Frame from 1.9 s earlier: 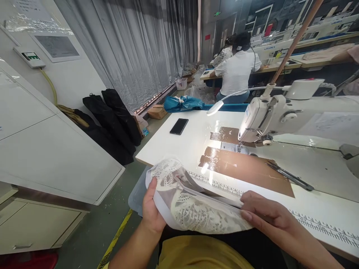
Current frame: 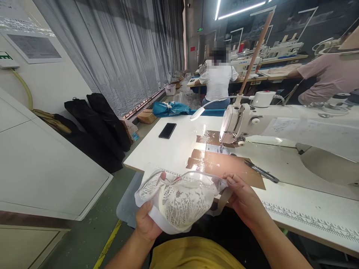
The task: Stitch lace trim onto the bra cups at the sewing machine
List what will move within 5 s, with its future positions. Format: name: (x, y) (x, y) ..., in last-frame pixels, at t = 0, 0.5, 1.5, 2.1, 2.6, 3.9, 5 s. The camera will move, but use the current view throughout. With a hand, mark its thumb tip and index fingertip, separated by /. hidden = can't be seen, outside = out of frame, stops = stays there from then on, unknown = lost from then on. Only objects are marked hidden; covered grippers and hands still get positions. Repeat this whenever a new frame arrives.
white lace bra: (181, 200) (170, 207) (171, 191) (179, 197) (182, 195) (178, 190) (162, 172)
left hand: (152, 198)/(164, 174) (148, 191)/(164, 178) (129, 169)/(147, 159) (157, 197)/(162, 178) (156, 191)/(159, 175) (150, 184)/(145, 170) (138, 166)/(135, 159)
right hand: (226, 176)/(225, 179) (195, 205)/(187, 198) (210, 173)/(205, 173) (209, 181)/(201, 187) (207, 182)/(205, 189) (217, 192)/(211, 185) (214, 172)/(213, 171)

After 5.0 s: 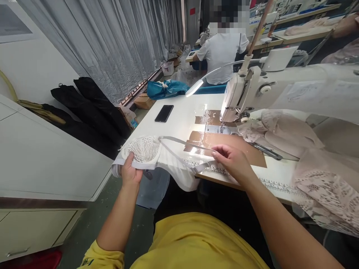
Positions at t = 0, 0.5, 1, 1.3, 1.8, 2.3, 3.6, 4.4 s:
white lace bra: (158, 157) (159, 156) (160, 155) (160, 154) (154, 162) (167, 155) (179, 157) (178, 186)
left hand: (133, 152)/(129, 145) (149, 158)/(142, 150) unknown
right hand: (212, 153)/(211, 152) (205, 156)/(205, 150) (201, 197)/(198, 186) (191, 195)/(193, 181) (194, 195)/(195, 192) (226, 170)/(223, 175) (235, 163)/(236, 172) (201, 171)/(191, 159)

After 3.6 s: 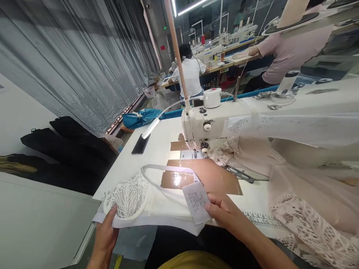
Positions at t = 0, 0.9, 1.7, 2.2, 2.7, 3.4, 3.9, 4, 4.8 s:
white lace bra: (150, 202) (144, 252) outside outside outside outside (139, 268) (139, 268) (139, 250)
left hand: (116, 203)/(113, 195) outside/(141, 227) (83, 260)/(126, 234) outside/(112, 225) unknown
right hand: (204, 204)/(207, 215) (163, 230)/(161, 204) (143, 231)/(152, 238) outside outside outside (153, 241)/(155, 236) (154, 245)/(154, 237) (159, 261)/(160, 254)

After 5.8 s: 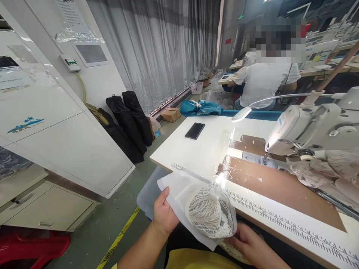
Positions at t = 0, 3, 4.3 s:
white lace bra: (202, 209) (223, 192) (225, 192)
left hand: (169, 187)/(179, 180) (203, 192)/(213, 199) (204, 192)/(214, 207)
right hand: (220, 234)/(218, 238) (255, 201)/(262, 215) (259, 205)/(265, 217)

